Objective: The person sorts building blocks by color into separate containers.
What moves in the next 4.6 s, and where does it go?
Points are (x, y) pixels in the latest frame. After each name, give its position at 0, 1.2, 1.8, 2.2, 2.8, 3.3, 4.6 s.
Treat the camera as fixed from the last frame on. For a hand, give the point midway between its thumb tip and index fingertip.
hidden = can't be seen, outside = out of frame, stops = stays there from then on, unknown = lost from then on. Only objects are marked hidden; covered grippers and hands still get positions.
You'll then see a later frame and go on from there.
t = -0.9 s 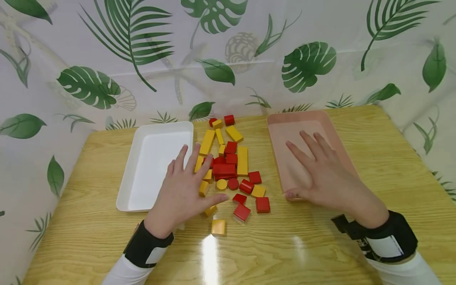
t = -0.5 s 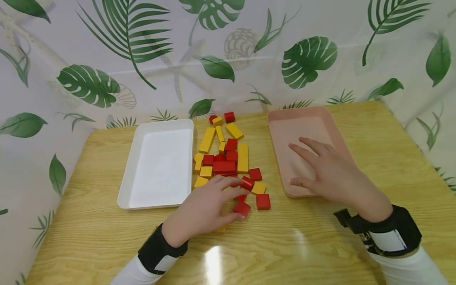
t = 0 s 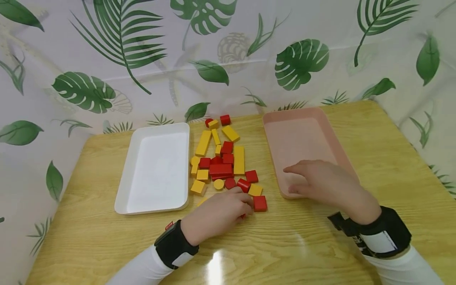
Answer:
red cube block: (242, 215) (302, 178) (302, 183) stops
red cube block: (260, 203) (260, 203) (260, 203) (261, 206) (268, 183) (287, 160) (285, 163)
left hand: (254, 210) (301, 175) (295, 173) (273, 205) (276, 183) (292, 160) (263, 183)
right hand: (289, 177) (295, 198) (295, 196) (294, 193) (293, 197) (289, 200) (289, 199)

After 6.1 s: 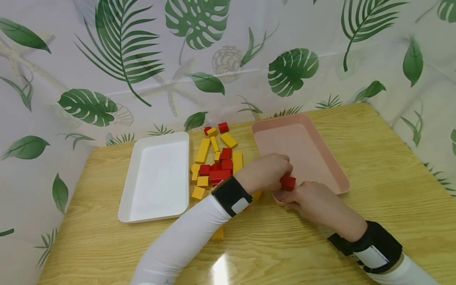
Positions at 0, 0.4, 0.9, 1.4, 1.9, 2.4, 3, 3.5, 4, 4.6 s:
pink tray: (299, 155) (299, 156) (299, 154) (300, 156) (300, 156) (295, 165) stops
red cylinder block: hidden (279, 176) (273, 183) stops
red cube block: (251, 179) (251, 179) (251, 179) (255, 180) (256, 172) (271, 160) (268, 162) stops
red triangular block: (242, 203) (242, 203) (242, 203) (242, 203) (242, 203) (242, 203) (242, 203) (242, 203) (243, 204) (251, 180)
left hand: (286, 178) (282, 174) (261, 173) (260, 181) (263, 173) (275, 161) (275, 160) (262, 179) (253, 202) (262, 181)
right hand: (288, 203) (287, 203) (287, 202) (287, 203) (286, 203) (283, 213) stops

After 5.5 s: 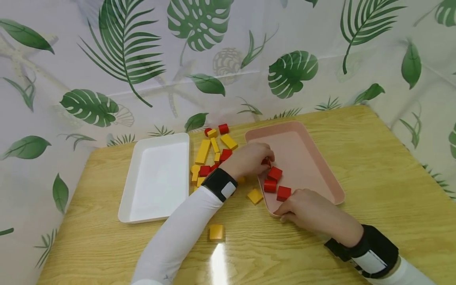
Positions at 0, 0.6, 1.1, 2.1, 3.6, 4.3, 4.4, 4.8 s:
red triangular block: (266, 162) (254, 170) stops
long red block: hidden hidden (227, 171) (257, 160) (262, 158) stops
red cube block: hidden hidden hidden hidden (234, 165) (238, 164) (244, 160) (258, 163)
left hand: (274, 162) (245, 171) (233, 175) (263, 161) (243, 164) (246, 163) (250, 161) (261, 158)
right hand: (280, 213) (281, 213) (281, 213) (276, 218) (275, 222) stops

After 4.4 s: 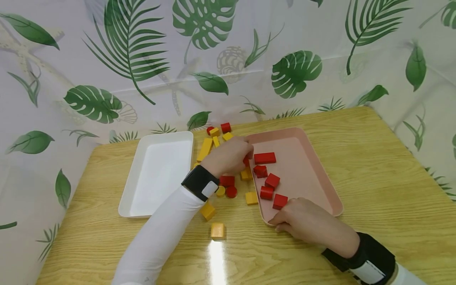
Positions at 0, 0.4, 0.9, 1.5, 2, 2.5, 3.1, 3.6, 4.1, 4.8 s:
red cube block: (246, 159) (260, 162) (277, 165) stops
long red block: (227, 181) (227, 181) (227, 181) (227, 181) (227, 181) (230, 181) (235, 173) (274, 177) (275, 178) (271, 180)
left hand: (252, 161) (264, 157) (282, 164) (274, 161) (239, 179) (239, 182) (246, 175) (282, 177) (282, 177) (244, 190)

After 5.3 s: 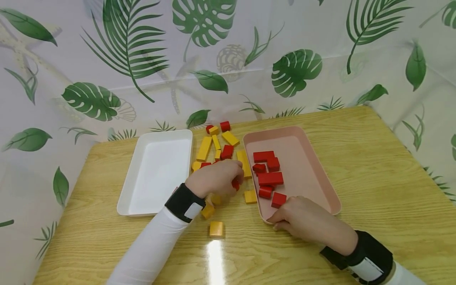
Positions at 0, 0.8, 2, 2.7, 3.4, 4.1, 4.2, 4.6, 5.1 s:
red cylinder block: (235, 184) (273, 159) stops
small red block: hidden hidden (221, 167) (222, 169) (255, 149) (259, 156) stops
left hand: (243, 184) (281, 161) (230, 166) (230, 167) (262, 152) (258, 144) (252, 143) (241, 152) (242, 151)

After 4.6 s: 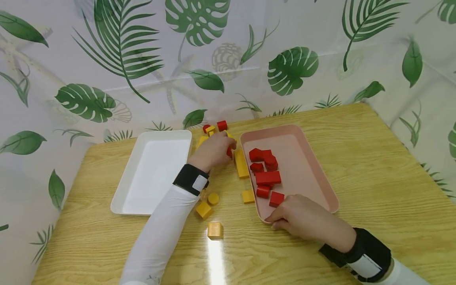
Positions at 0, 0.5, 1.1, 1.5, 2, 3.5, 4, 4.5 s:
small red block: (229, 152) (229, 154) (253, 138) (256, 145) stops
small red block: hidden hidden hidden hidden hidden (254, 146) (248, 154) (248, 154)
left hand: (239, 152) (239, 151) (260, 141) (264, 144) (244, 143) (262, 147) (251, 145) (222, 165)

